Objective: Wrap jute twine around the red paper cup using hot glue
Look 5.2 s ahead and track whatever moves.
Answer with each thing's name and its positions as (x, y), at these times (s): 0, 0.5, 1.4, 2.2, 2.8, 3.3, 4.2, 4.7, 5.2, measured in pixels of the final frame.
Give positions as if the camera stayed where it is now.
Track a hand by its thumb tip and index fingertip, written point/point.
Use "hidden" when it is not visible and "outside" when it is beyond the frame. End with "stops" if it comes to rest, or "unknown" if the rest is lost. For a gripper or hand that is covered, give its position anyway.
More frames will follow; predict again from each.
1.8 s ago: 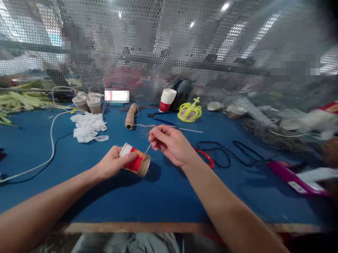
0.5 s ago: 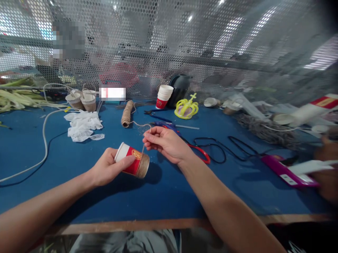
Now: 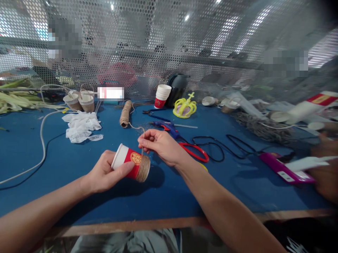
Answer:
red paper cup partly wrapped in twine: (132, 163) (130, 161) (124, 146) (125, 146) (124, 146) (128, 150) (133, 163) (127, 155) (126, 152)
blue hot glue gun: (170, 129) (170, 129) (170, 129) (170, 129) (170, 129) (170, 129) (170, 129) (170, 129) (165, 121)
jute twine strand: (143, 147) (139, 141) (123, 133) (123, 132) (123, 132) (121, 133) (119, 137) (116, 136) (114, 136)
left hand: (134, 163)/(118, 178) (132, 160)/(116, 176) (126, 141)/(131, 144) (126, 144)/(129, 152) (126, 139)/(131, 142) (131, 140)/(133, 145) (138, 151)/(138, 152) (130, 146)/(124, 158) (127, 144)/(120, 157)
right hand: (137, 140)/(140, 141) (134, 147)/(136, 146) (133, 147)/(137, 143) (134, 148)/(139, 145) (136, 143)/(139, 147) (142, 160)/(144, 161) (119, 143)/(118, 148) (170, 119)/(167, 121) (167, 128)/(167, 126)

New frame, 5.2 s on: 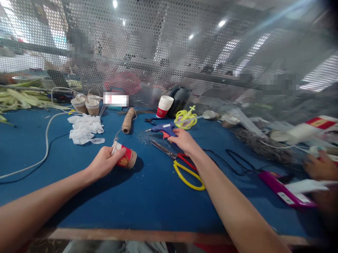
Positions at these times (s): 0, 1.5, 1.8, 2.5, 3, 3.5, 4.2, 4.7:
blue hot glue gun: (166, 130) (157, 157) (158, 157) (159, 156) (159, 155) (158, 150) (160, 152) (160, 152)
left hand: (128, 149)/(119, 162) (127, 146)/(129, 157) (127, 147)/(127, 159) (127, 149)/(126, 162) (127, 151)/(122, 164) (127, 155)/(113, 165) stops
right hand: (167, 138)/(167, 135) (156, 164)/(156, 167) (157, 163)/(156, 167) (158, 164)/(157, 167) (157, 165)/(166, 176) (157, 160)/(165, 171) stops

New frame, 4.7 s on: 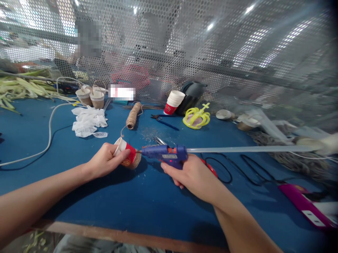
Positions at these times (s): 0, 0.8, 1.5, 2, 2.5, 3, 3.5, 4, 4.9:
red paper cup partly wrapped in twine: (128, 154) (128, 154) (128, 155) (127, 153) (128, 154) (131, 163) (130, 160) (131, 164) (131, 164)
blue hot glue gun: (167, 154) (166, 161) (163, 150) (177, 133) (173, 130) (173, 133) stops
jute twine strand: (121, 136) (120, 136) (122, 137) (120, 135) (122, 135) (122, 147) (144, 150) stops
left hand: (128, 152)/(113, 161) (130, 148)/(128, 159) (129, 152)/(115, 162) (128, 149)/(114, 159) (129, 151)/(115, 160) (132, 159)/(116, 166) (134, 154)/(131, 163) (135, 160)/(130, 170) (134, 164)/(121, 176)
right hand: (162, 163)/(171, 175) (162, 169)/(168, 179) (159, 160)/(163, 167) (169, 138)/(172, 140) (168, 128)/(173, 135) (116, 140)/(113, 143) (146, 140)/(146, 137) (143, 143)/(145, 141) (141, 146)/(141, 145)

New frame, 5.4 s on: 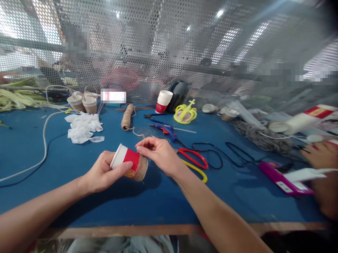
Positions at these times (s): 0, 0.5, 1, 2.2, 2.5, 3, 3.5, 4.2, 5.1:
red paper cup partly wrapped in twine: (130, 162) (125, 153) (125, 151) (125, 151) (125, 149) (125, 150) (127, 154) (133, 168) (129, 164)
jute twine strand: (141, 143) (135, 137) (132, 135) (132, 135) (130, 134) (129, 135) (132, 142) (134, 147) (121, 142)
left hand: (130, 164)/(121, 177) (126, 142)/(129, 149) (126, 141)/(129, 145) (125, 141)/(129, 146) (127, 144)/(131, 145) (125, 141)/(131, 144) (131, 153)/(133, 152) (137, 166)/(126, 177) (132, 152)/(125, 169)
right hand: (136, 148)/(136, 147) (142, 138)/(143, 142) (135, 154)/(134, 151) (136, 156)/(135, 152) (137, 149)/(139, 148) (139, 154)/(140, 152) (139, 145)/(140, 148) (140, 145)/(135, 147) (157, 126)/(154, 130)

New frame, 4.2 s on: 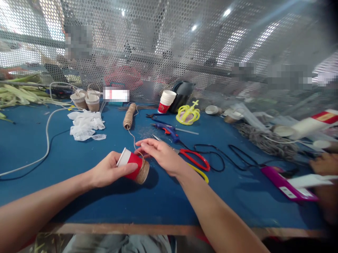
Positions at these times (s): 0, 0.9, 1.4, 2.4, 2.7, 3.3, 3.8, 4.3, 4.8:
red paper cup partly wrapped in twine: (134, 167) (130, 163) (127, 154) stops
blue hot glue gun: (169, 130) (169, 130) (168, 124) (161, 149) (161, 150) (161, 153) (161, 148) stops
jute twine strand: (135, 146) (123, 140) (120, 136) (119, 135) (119, 135) (119, 135) (120, 137) stops
left hand: (137, 165)/(127, 175) (133, 151)/(126, 167) (128, 144)/(125, 160) (127, 142)/(127, 156) (129, 142)/(128, 155) (128, 142)/(127, 157) (127, 146)/(118, 161) stops
right hand: (141, 144)/(136, 147) (159, 126)/(156, 130) (169, 133)/(170, 130) (157, 159)/(162, 167) (158, 159)/(163, 167) (159, 161)/(165, 170) (160, 157)/(165, 167) stops

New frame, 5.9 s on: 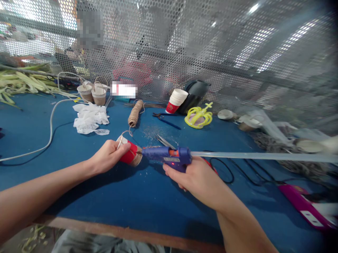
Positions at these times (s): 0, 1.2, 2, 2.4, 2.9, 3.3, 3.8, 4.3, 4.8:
blue hot glue gun: (170, 157) (168, 151) (169, 151) (170, 152) (167, 150) (169, 153) (169, 155) (174, 136) (171, 130)
left hand: (131, 144)/(123, 160) (131, 149)/(121, 162) (131, 149)/(121, 162) (131, 146)/(118, 158) (131, 148)/(119, 161) (131, 145)/(118, 158) (131, 143)/(124, 160) (128, 147)/(117, 160) (130, 152)/(117, 164)
right hand: (166, 165)/(175, 177) (164, 160)/(169, 171) (165, 161)/(169, 170) (165, 161)/(170, 169) (164, 159)/(169, 169) (165, 163)/(171, 174) (164, 164)/(170, 174) (167, 146)/(172, 152) (171, 130)/(174, 138)

